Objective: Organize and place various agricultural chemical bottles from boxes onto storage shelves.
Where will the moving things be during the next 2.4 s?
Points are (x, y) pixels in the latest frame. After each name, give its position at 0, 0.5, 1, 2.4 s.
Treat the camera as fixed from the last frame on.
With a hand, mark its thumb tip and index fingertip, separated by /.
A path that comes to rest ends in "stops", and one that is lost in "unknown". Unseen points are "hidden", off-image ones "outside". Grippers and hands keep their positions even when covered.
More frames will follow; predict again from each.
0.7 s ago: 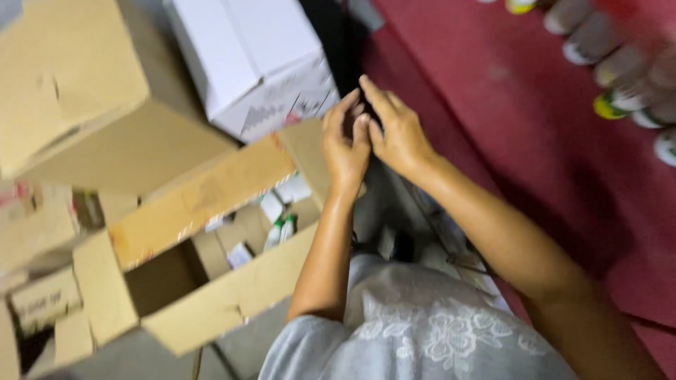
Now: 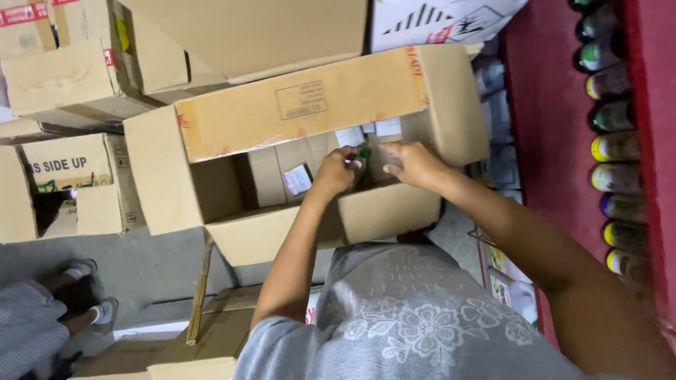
small white bottle with green cap: (358, 161) (352, 161) (347, 161) outside
left hand: (358, 164)/(355, 151) (345, 170)/(347, 155) (342, 179)/(341, 180) (555, 110)/(589, 64)
right hand: (385, 169)/(378, 144) (368, 171)/(360, 154) (367, 167)/(353, 158) (633, 127)/outside

